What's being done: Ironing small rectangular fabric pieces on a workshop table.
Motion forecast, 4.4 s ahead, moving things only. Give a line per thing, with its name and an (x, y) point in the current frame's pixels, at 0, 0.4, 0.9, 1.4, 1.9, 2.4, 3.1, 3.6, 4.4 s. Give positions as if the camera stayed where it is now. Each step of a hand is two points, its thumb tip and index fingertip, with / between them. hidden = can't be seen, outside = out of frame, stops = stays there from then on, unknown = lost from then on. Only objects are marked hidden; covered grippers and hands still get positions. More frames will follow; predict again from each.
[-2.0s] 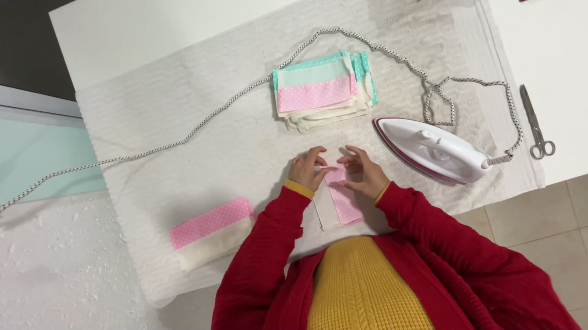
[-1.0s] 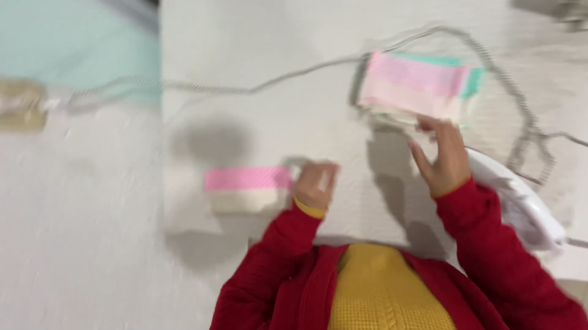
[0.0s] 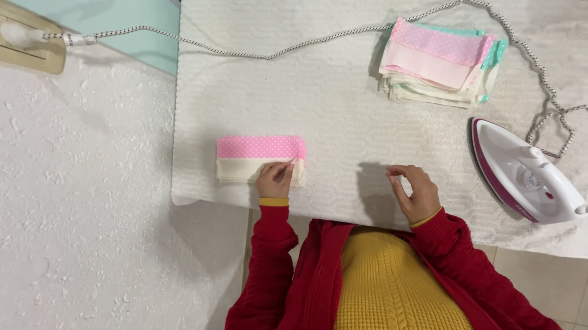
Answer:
pink and cream fabric piece: (260, 159) (260, 159) (368, 171) (401, 177) (398, 177) (402, 174) stops
left hand: (291, 167)/(288, 163) (277, 166)/(278, 163) (330, 163)/(334, 155) (383, 142)/(379, 129) (373, 208)/(375, 197) (385, 139)/(385, 133) (386, 143)/(392, 137) (380, 146)/(400, 138) (377, 145)/(400, 139)
right hand: (392, 177)/(390, 168) (386, 180)/(384, 172) (383, 197)/(390, 156) (405, 187)/(410, 185) (401, 141)/(407, 123) (400, 140)/(402, 129) (405, 144)/(407, 138) (411, 145)/(413, 139) (420, 147)/(419, 138)

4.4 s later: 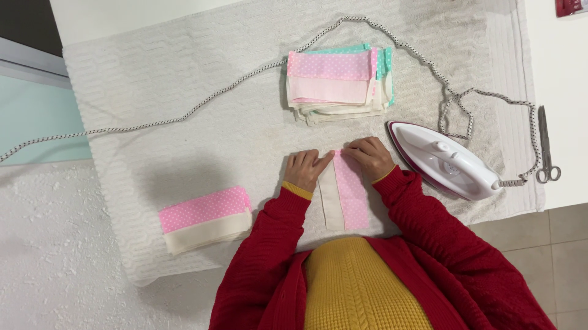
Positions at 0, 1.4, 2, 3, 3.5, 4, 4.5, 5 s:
white and purple corded iron: (443, 161) (443, 161) (409, 159) (374, 147) (357, 147) (385, 150) (411, 151) (380, 146)
left hand: (313, 162)/(331, 153) (323, 165)/(344, 147) (324, 167)/(343, 146) (310, 172)/(315, 157) (291, 175)/(295, 159) (307, 175)/(316, 156) (312, 156)/(312, 150) (317, 157)/(310, 155)
right hand: (351, 156)/(346, 149) (385, 154)/(373, 144) (404, 167)/(421, 154) (362, 161)/(379, 145) (344, 162)/(362, 147) (374, 161)/(390, 144) (398, 159)/(418, 146) (368, 160)/(386, 148)

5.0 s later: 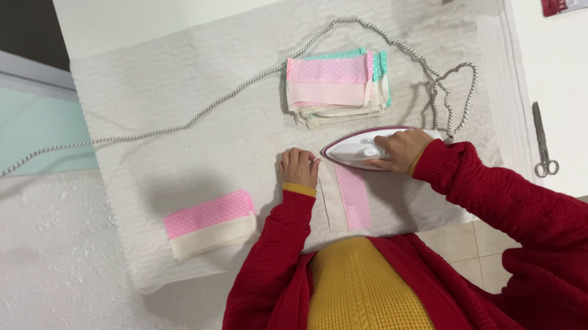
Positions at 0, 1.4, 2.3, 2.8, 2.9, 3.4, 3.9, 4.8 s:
white and purple corded iron: (379, 148) (364, 149) (407, 146) (357, 153) (355, 148) (354, 146) (354, 146) (377, 152)
left hand: (319, 161)/(312, 160) (285, 177)/(283, 164) (300, 172)/(313, 158) (287, 175)/(289, 162) (287, 175)/(288, 162) (288, 176)/(289, 162) (287, 175)/(289, 161) (315, 162)/(313, 151)
right hand: (368, 162)/(386, 151) (348, 164)/(364, 150) (396, 157)/(413, 144) (340, 164)/(356, 150) (343, 163)/(358, 149) (342, 162)/(358, 150) (340, 161)/(358, 150) (362, 160)/(381, 149)

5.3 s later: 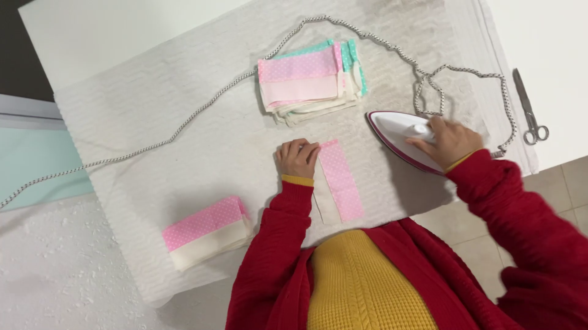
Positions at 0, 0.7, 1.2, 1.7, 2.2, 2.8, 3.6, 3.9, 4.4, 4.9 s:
pink and cream fabric piece: (334, 182) (304, 177) (321, 169) (325, 186) (327, 183) (328, 179) (333, 176) stops
left hand: (318, 150)/(315, 147) (266, 196)/(256, 189) (318, 205)/(312, 193) (311, 166)/(313, 163) (309, 157)/(303, 147) (304, 156)/(304, 152) (304, 164)/(306, 155) (320, 169)/(317, 150) (327, 166)/(319, 146) (328, 168)/(320, 146)
right hand: (406, 145)/(430, 130) (339, 171)/(333, 142) (324, 222)/(314, 200) (347, 221)/(326, 208) (314, 154)/(309, 143) (322, 147)/(318, 145) (329, 148)/(320, 144) (330, 148)/(321, 142) (338, 147)/(327, 142) (407, 123)/(417, 101)

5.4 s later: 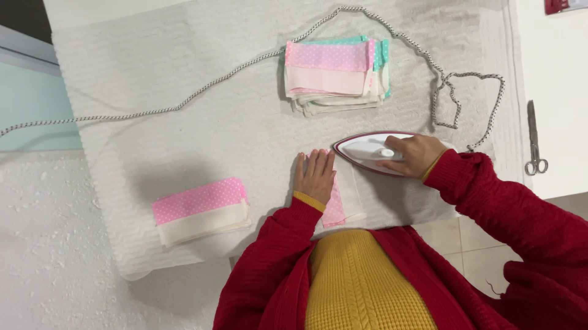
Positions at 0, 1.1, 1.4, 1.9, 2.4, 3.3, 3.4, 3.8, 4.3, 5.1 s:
white and purple corded iron: (391, 154) (364, 148) (353, 143) (365, 151) (399, 152) (364, 141) (359, 141) (347, 140) (354, 143) (386, 149)
left hand: (334, 173)/(330, 151) (311, 177)/(302, 161) (289, 175)/(280, 157) (295, 164)/(300, 150) (304, 163)/(307, 152) (303, 160)/(306, 155) (299, 164)/(303, 159) (277, 170)/(284, 162) (280, 167)/(288, 152) (291, 168)/(308, 154)
right hand: (381, 163)/(388, 143) (349, 160)/(359, 144) (336, 159)/(346, 142) (349, 167)/(359, 152) (386, 164)/(394, 148) (349, 157)/(361, 142) (343, 157)/(357, 143) (330, 157)/(343, 141) (337, 157)/(352, 145) (370, 162)/(380, 147)

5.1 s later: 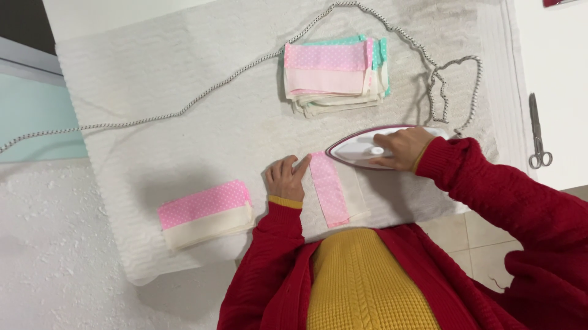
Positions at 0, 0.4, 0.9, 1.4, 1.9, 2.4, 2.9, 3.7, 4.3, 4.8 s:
pink and cream fabric piece: (338, 187) (338, 187) (339, 185) (341, 185) (315, 109) (318, 64) (322, 66) stops
pink and cream fabric piece: (205, 214) (205, 214) (205, 214) (205, 214) (205, 214) (205, 214) (205, 214) (298, 196) (337, 175) (340, 175)
white and purple corded iron: (385, 148) (355, 144) (388, 148) (440, 142) (445, 152) stops
left hand: (291, 170)/(308, 156) (283, 171)/(285, 156) (318, 155)/(318, 145) (328, 151)/(325, 149) (288, 87)/(274, 69) (292, 153)/(286, 144) (243, 204)/(232, 205) (271, 195)/(274, 191) (315, 144)/(308, 133) (331, 220)/(323, 206)
right hand: (370, 161)/(379, 146) (339, 159)/(354, 147) (372, 157)/(382, 141) (415, 147)/(438, 122) (345, 138)/(346, 97) (354, 90)/(358, 54) (346, 167)/(347, 152) (313, 218)/(298, 173) (348, 197)/(347, 187) (356, 209)/(355, 194)

